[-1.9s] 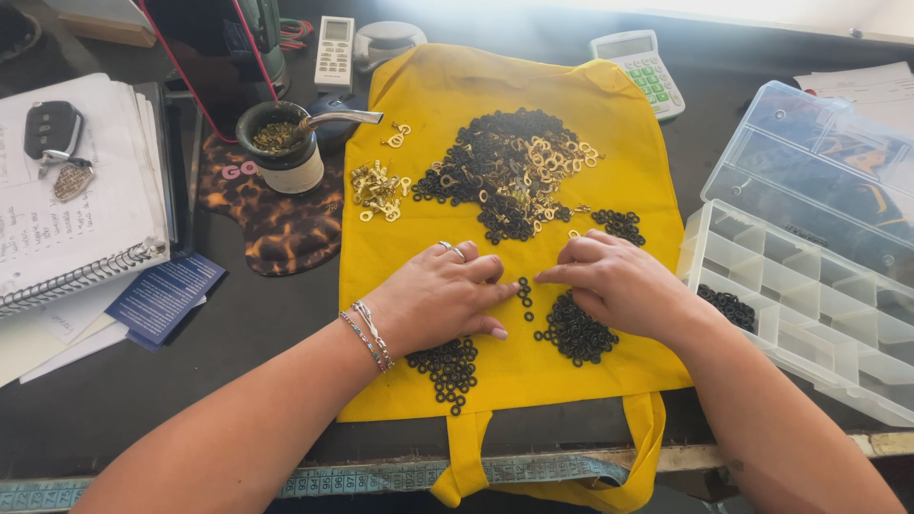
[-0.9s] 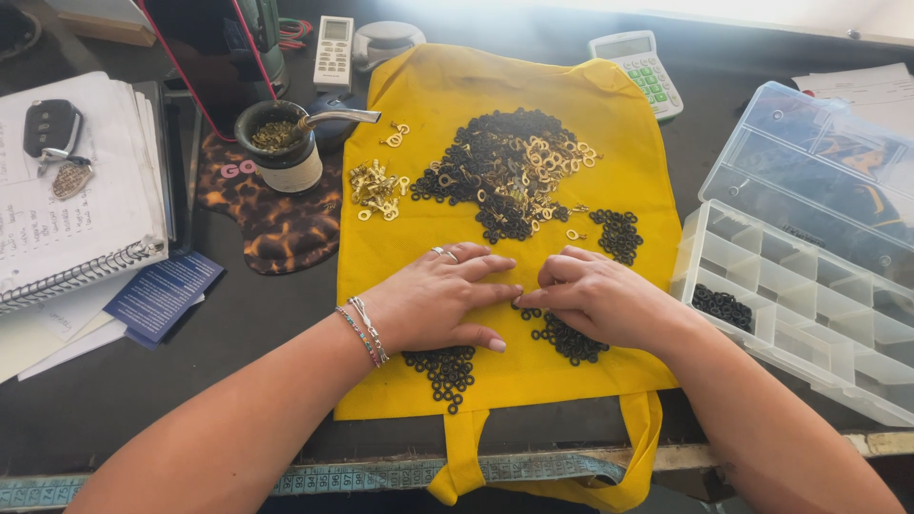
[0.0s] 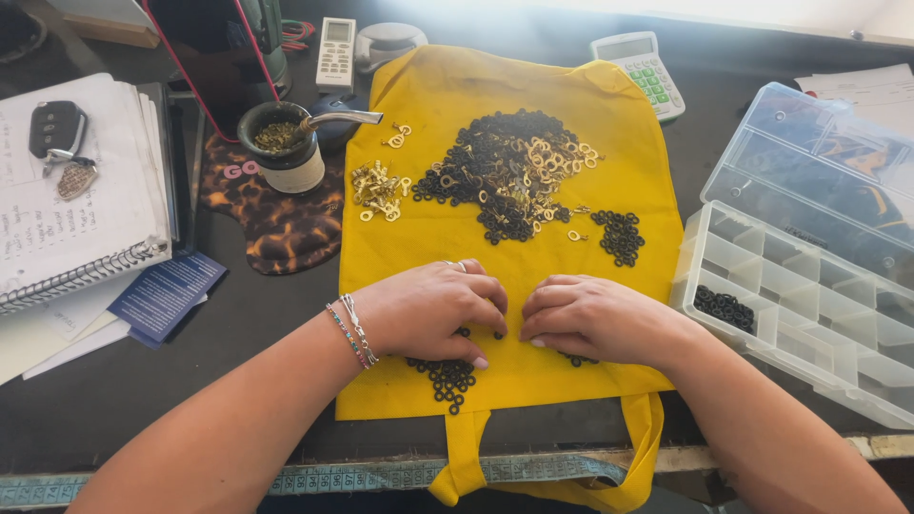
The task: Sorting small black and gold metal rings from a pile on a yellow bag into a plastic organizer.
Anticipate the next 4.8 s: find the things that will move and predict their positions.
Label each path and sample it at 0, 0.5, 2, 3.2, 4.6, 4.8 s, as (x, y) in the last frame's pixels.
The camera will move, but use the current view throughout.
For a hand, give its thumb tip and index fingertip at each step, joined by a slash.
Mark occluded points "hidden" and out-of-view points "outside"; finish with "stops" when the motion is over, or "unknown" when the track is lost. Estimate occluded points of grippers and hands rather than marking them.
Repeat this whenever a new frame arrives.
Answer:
left hand: (487, 371)/(496, 336) (476, 337)/(468, 325) (490, 320)/(498, 281) (480, 303)/(500, 280) stops
right hand: (532, 342)/(525, 338) (533, 347)/(528, 337) (548, 298)/(529, 287) (552, 299)/(519, 288) (556, 289)/(522, 285) (553, 292)/(512, 284)

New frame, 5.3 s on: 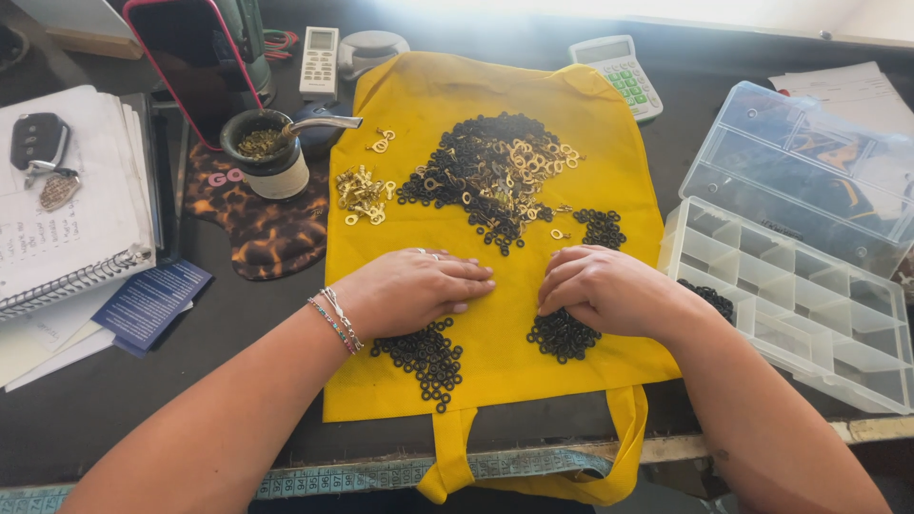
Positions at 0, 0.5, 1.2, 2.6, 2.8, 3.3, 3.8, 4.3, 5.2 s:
left hand: (470, 308)/(491, 290) (450, 338)/(436, 336) (483, 326)/(487, 273) (479, 323)/(487, 274) (478, 323)/(486, 276) (477, 321)/(496, 287) (467, 318)/(489, 279) (466, 316)/(478, 277) (468, 316)/(477, 271)
right hand: (564, 301)/(541, 312) (568, 262)/(544, 260) (563, 268)/(540, 271) (543, 273)/(507, 270) (544, 289)/(503, 292) (533, 296)/(515, 292) (513, 308)/(508, 287) (528, 312)/(517, 301) (529, 288)/(521, 261)

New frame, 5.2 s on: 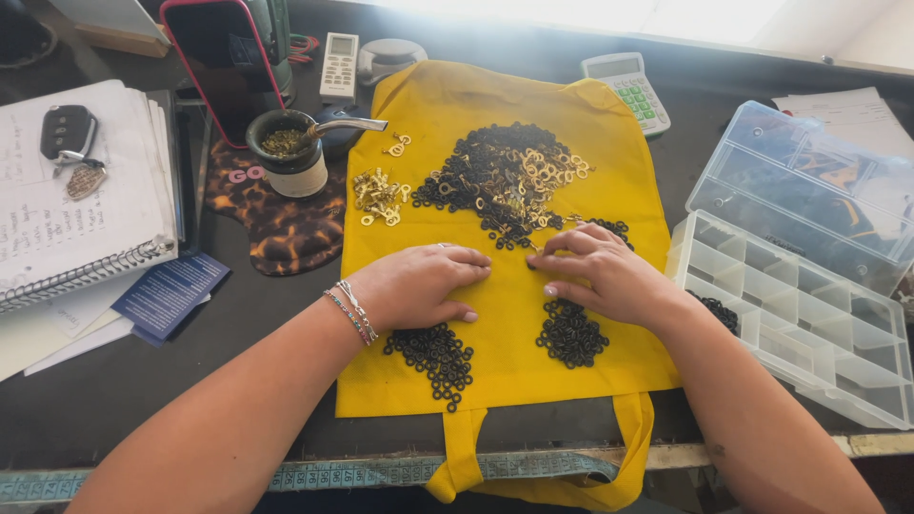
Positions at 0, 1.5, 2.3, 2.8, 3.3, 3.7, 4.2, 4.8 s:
left hand: (481, 317)/(489, 274) (481, 318)/(489, 275) (493, 313)/(499, 255) (494, 311)/(498, 261) (492, 310)/(498, 262) (492, 318)/(505, 281) (489, 329)/(505, 293) (495, 346)/(501, 300)
right hand: (541, 292)/(533, 265) (623, 241)/(617, 236) (554, 262)/(550, 248) (553, 257)/(542, 239) (551, 294)/(523, 287) (567, 292)/(540, 288) (568, 302)/(538, 299) (567, 309)/(538, 307)

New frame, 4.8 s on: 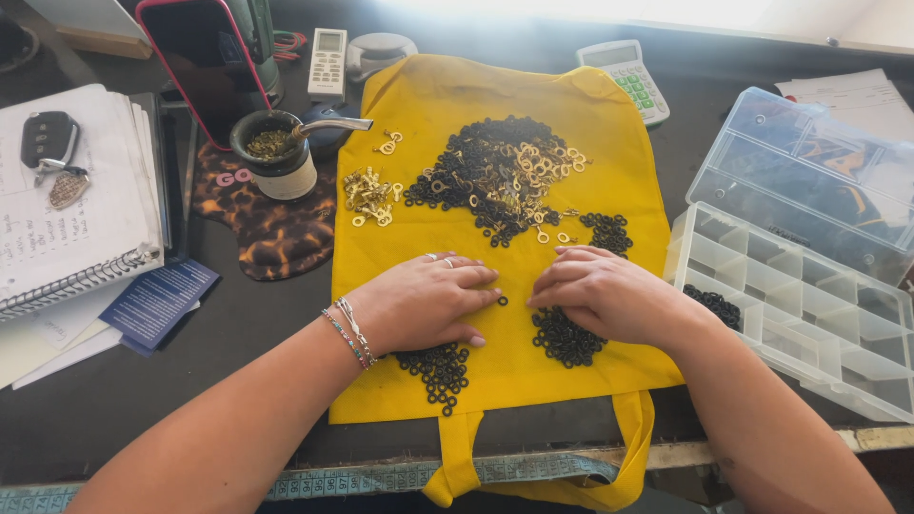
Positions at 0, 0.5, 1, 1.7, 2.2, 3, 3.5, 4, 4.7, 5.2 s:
left hand: (489, 347)/(495, 299) (494, 356)/(496, 293) (490, 354)/(496, 293) (487, 349)/(497, 291) (486, 345)/(496, 290) (504, 316)/(504, 257) (503, 351)/(510, 292) (482, 337)/(491, 285) stops
right hand: (562, 308)/(532, 306) (522, 311)/(517, 299) (608, 242)/(604, 234) (559, 263)/(554, 258) (537, 319)/(537, 312) (532, 264)/(515, 251) (561, 291)/(537, 287) (547, 302)/(515, 297) (553, 309)/(527, 322) (556, 280)/(523, 274)

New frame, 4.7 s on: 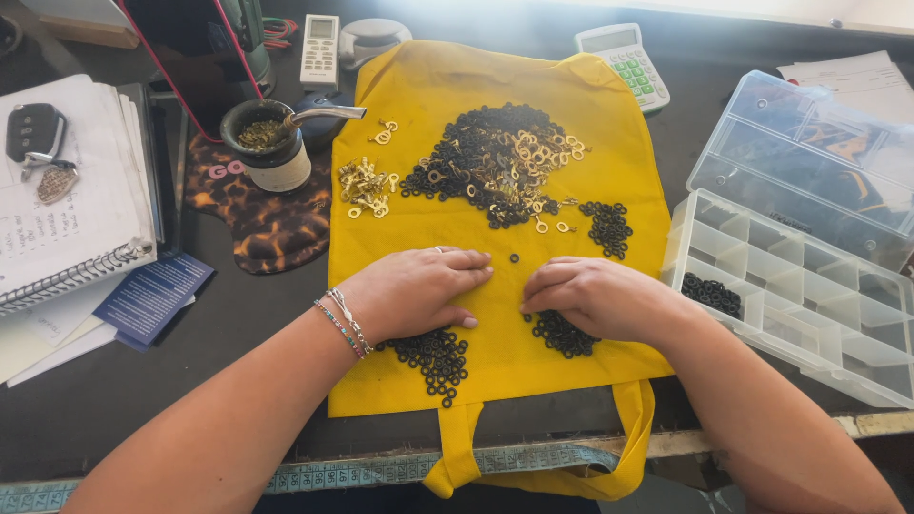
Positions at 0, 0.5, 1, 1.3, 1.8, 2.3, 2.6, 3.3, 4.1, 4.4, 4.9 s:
small black ring: (514, 258) (514, 263) (511, 308) hidden hidden hidden hidden hidden hidden hidden hidden
left hand: (481, 326)/(488, 276) (482, 326)/(491, 275) (481, 325)/(490, 276) (497, 298)/(500, 247) (498, 306)/(493, 252) (479, 267)/(481, 257) (484, 274)/(492, 250) (455, 295)/(491, 265) (451, 272)/(469, 234) (490, 274)/(491, 223) (510, 306)/(513, 261)
right hand: (553, 299)/(526, 313) (556, 269)/(523, 264) (538, 311)/(515, 312) (560, 306)/(537, 313) (563, 280)/(544, 277) (562, 274)/(542, 269) (562, 274)/(542, 271) (537, 296)/(508, 288) (523, 305)/(477, 307) (569, 306)/(528, 309) (576, 261)/(546, 254)

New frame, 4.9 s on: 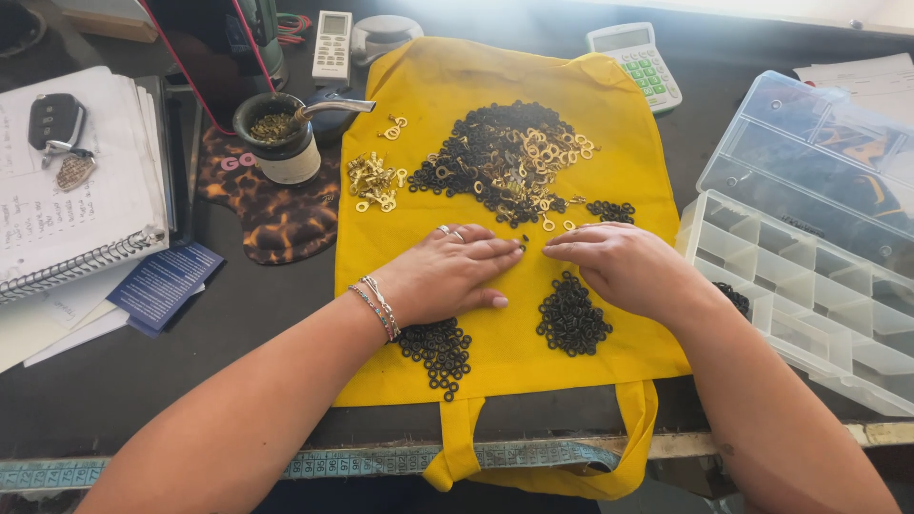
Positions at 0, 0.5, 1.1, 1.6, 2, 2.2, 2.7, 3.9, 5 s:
bunch of small black rings: (437, 350) (437, 350) (437, 350) (437, 350) (437, 350) (437, 350) (444, 358) (421, 334) (422, 330)
small black ring: (523, 238) (518, 248) (518, 248) (518, 248) (518, 248) (518, 248) (518, 248) (539, 268) hidden
left hand: (514, 303)/(518, 259) (496, 299)/(498, 258) (492, 296)/(501, 251) (501, 310)/(513, 275) (503, 294)/(514, 267) (458, 310)/(461, 297) (455, 424)/(489, 351) (461, 362)/(474, 325) (492, 261)/(489, 212)
right hand: (581, 260)/(551, 253) (572, 282)/(533, 275) (545, 285)/(538, 276) (528, 287)/(528, 280) (509, 293)/(497, 292) (523, 301)/(512, 294) (529, 304)/(527, 295) (559, 262)/(542, 259) (562, 237)/(550, 224)

